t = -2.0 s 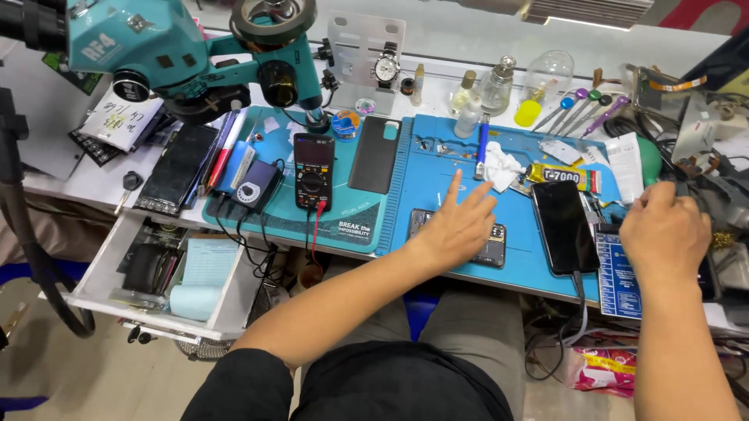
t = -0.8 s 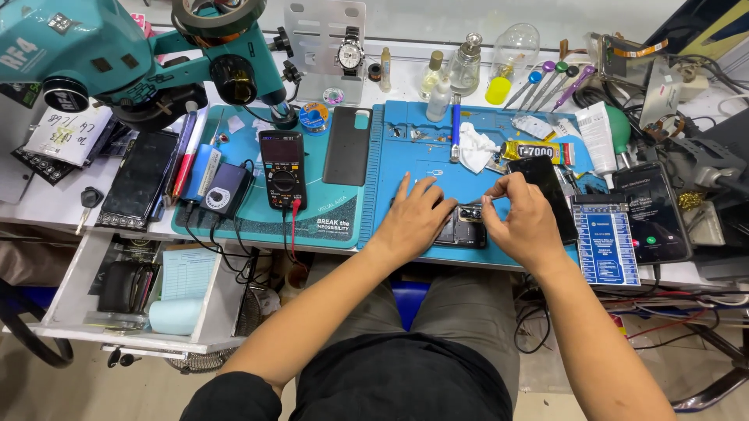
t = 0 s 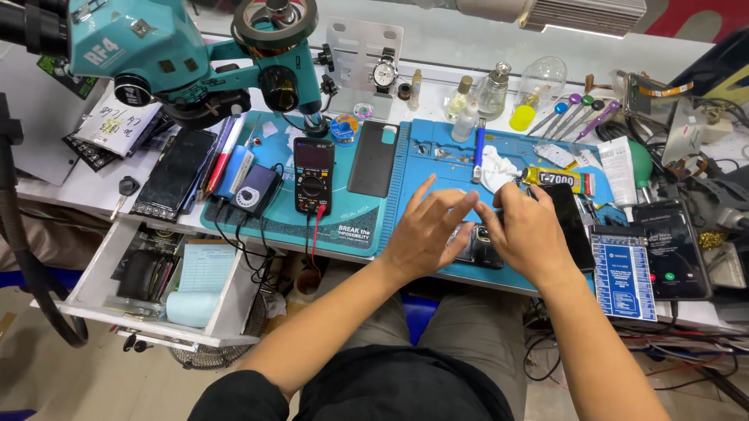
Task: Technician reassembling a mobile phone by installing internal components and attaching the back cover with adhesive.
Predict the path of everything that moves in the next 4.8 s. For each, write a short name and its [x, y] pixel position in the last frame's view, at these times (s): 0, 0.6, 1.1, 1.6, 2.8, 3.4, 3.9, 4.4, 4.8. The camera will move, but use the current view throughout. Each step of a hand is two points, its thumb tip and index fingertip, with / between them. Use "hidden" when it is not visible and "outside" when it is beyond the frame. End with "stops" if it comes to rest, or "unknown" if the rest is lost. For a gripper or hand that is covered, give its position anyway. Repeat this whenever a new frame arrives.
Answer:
silver screwdriver with red cap: [497, 209] [503, 213] [507, 213] [527, 218] [518, 214] stops
left hand: [471, 224]/[478, 191] [463, 220]/[475, 209] [473, 226]/[474, 222] [474, 226]/[471, 223] [472, 227]/[472, 224] [473, 227]/[473, 224] [471, 225]/[470, 223] [372, 178]/[381, 164] [471, 230]/[480, 221]
right hand: [478, 206]/[498, 207] [497, 223]/[504, 208] [501, 211]/[511, 207] [519, 215]/[530, 210] [514, 220]/[523, 211] [519, 223]/[525, 213] [509, 217]/[521, 210] [511, 218]/[521, 211] [510, 228]/[519, 205]

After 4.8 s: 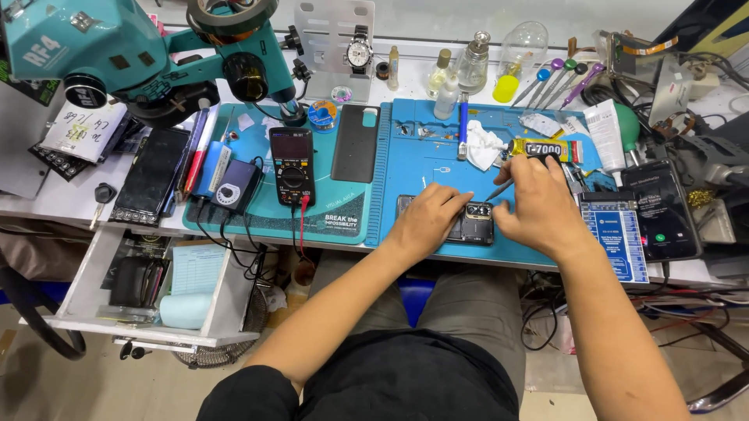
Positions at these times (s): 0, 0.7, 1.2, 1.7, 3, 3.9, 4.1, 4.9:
silver screwdriver with red cap: [503, 188] [505, 187] [519, 188] [519, 189] [511, 188] stops
left hand: [457, 209]/[466, 198] [461, 208]/[467, 198] [460, 210]/[456, 208] [460, 211]/[456, 208] [360, 154]/[357, 151] [458, 219]/[454, 199] stops
right hand: [497, 203]/[503, 179] [500, 186]/[511, 178] [511, 189]/[521, 182] [510, 190]/[520, 182] [497, 189]/[512, 185] stops

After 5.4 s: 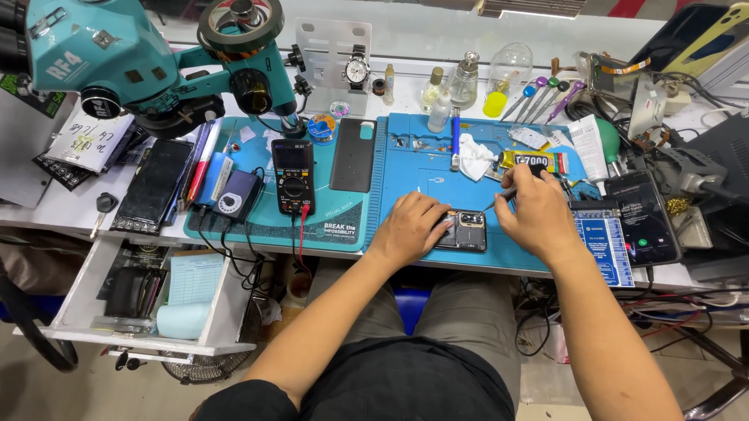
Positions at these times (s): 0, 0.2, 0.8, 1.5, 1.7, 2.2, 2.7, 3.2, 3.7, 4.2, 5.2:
silver screwdriver with red cap: [506, 198] [504, 194] [502, 199] [520, 219] [519, 217] [513, 217] [505, 216] [514, 215] [514, 228] [506, 231] [500, 231]
left hand: [450, 223]/[447, 209] [450, 222]/[447, 208] [439, 212]/[436, 209] [396, 182]/[398, 171] [423, 207]/[423, 193] [422, 211]/[419, 200] [418, 212]/[417, 204] [455, 231]/[458, 221] [469, 238]/[470, 231] [469, 239]/[468, 235] [467, 239]/[463, 235]
right hand: [499, 199]/[507, 188] [496, 197]/[506, 187] [492, 205]/[506, 199] [513, 221]/[522, 215] [510, 220]/[521, 214] [502, 216]/[514, 211] [503, 216]/[507, 205] [507, 214]/[519, 211] [507, 224]/[516, 221] [504, 236]/[508, 227] [497, 231]/[505, 226]

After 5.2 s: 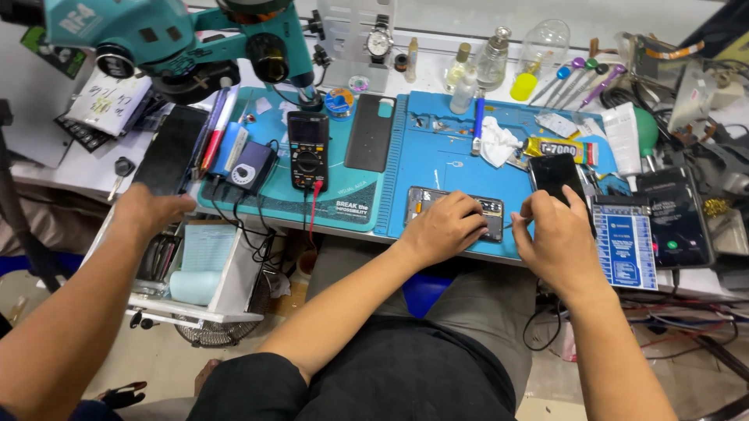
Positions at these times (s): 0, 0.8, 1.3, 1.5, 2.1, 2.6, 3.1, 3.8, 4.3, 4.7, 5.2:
blue POCO smartphone: [173, 152] [173, 152] [173, 152] [173, 152] [179, 129] [177, 128] [119, 201] [418, 177] [438, 183] [448, 189] [450, 201]
silver screwdriver with red cap: [520, 221] [536, 216] [580, 203] [586, 205] [627, 237] [629, 238] [608, 237] [482, 217] [477, 220] [480, 219] [479, 226]
left hand: [483, 227]/[480, 222] [487, 230]/[487, 218] [468, 239]/[474, 191] [458, 238]/[467, 194] [193, 145]/[175, 131] [194, 147]/[152, 107] [112, 201]/[145, 177] [393, 167]/[413, 182] [409, 180]/[427, 187] [448, 193]/[431, 137] [454, 199]/[434, 130]
right hand: [516, 221]/[525, 215] [527, 216]/[543, 212] [574, 201]/[591, 194] [592, 205]/[612, 194] [644, 216]/[620, 235] [636, 221]/[613, 233] [630, 217]/[607, 234] [463, 216]/[453, 208] [454, 217]/[449, 211] [466, 215]/[450, 202] [467, 222]/[451, 208]

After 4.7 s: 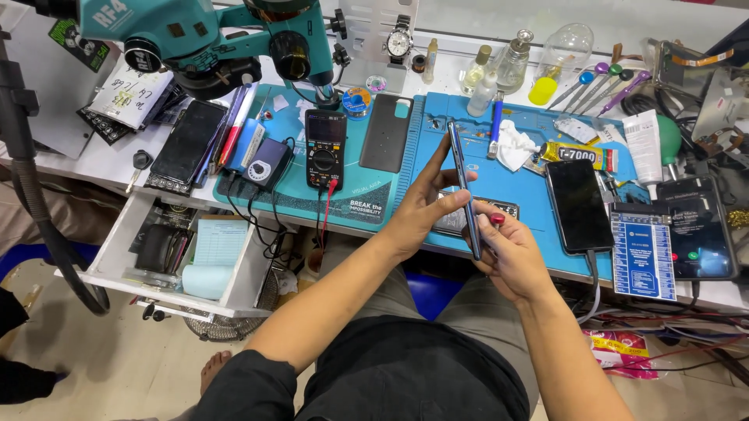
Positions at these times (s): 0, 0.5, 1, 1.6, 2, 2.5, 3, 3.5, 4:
blue POCO smartphone: [465, 189] [467, 201] [476, 215] [504, 174] [521, 236] [522, 246] [518, 245] [515, 244] [523, 230]
silver screwdriver with red cap: [496, 221] [495, 227] [496, 236] [566, 232] [561, 282] [563, 296] [560, 299] [560, 300] [591, 290]
left hand: [466, 193]/[450, 136] [473, 200]/[454, 129] [485, 222]/[469, 143] [507, 170]/[464, 120] [529, 238]/[508, 165] [526, 247]/[514, 178] [523, 246]/[512, 178] [521, 243]/[511, 177] [515, 223]/[493, 163]
right hand: [482, 217]/[466, 202] [483, 223]/[466, 208] [485, 234]/[469, 221] [549, 222]/[529, 208] [543, 272]/[527, 263] [541, 288]/[525, 274] [537, 289]/[523, 274] [535, 290]/[523, 274] [575, 269]/[552, 264]

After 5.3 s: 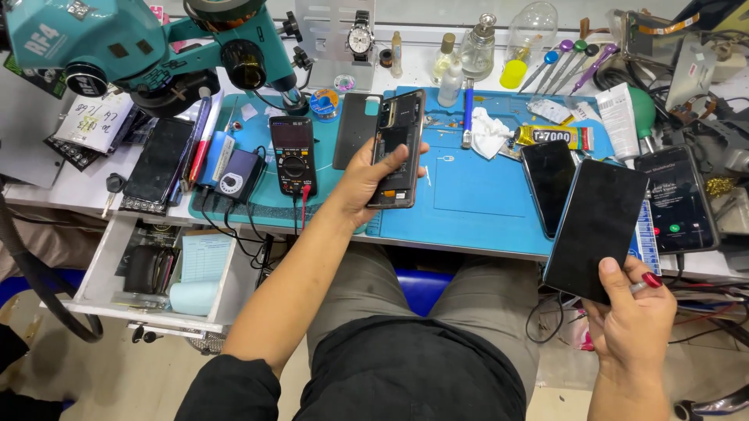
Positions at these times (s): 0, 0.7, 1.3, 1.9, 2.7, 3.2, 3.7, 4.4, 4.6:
opened smartphone without back cover: [397, 150] [361, 115] [358, 124] [360, 125] [362, 125] [362, 128] [360, 129] stops
blue POCO smartphone: [594, 232] [572, 234] [556, 236] [550, 238] [540, 234] [538, 234] [533, 232] [476, 203] [465, 196]
silver screwdriver with red cap: [641, 285] [620, 285] [606, 285] [600, 285] [591, 281] [588, 280] [586, 277] [525, 236] [519, 225]
left hand: [406, 150]/[411, 135] [371, 116]/[359, 66] [385, 130]/[364, 88] [387, 132]/[366, 91] [386, 132]/[367, 95] [384, 133]/[368, 96] [383, 132]/[367, 99] [463, 212]/[463, 179] [451, 212]/[446, 180]
right hand: [606, 262]/[617, 265] [586, 263]/[589, 259] [572, 265]/[577, 267] [567, 265]/[570, 256] [557, 263]/[557, 253] [554, 262]/[552, 252] [550, 261]/[548, 250] [498, 228]/[518, 191] [486, 221]/[494, 190]

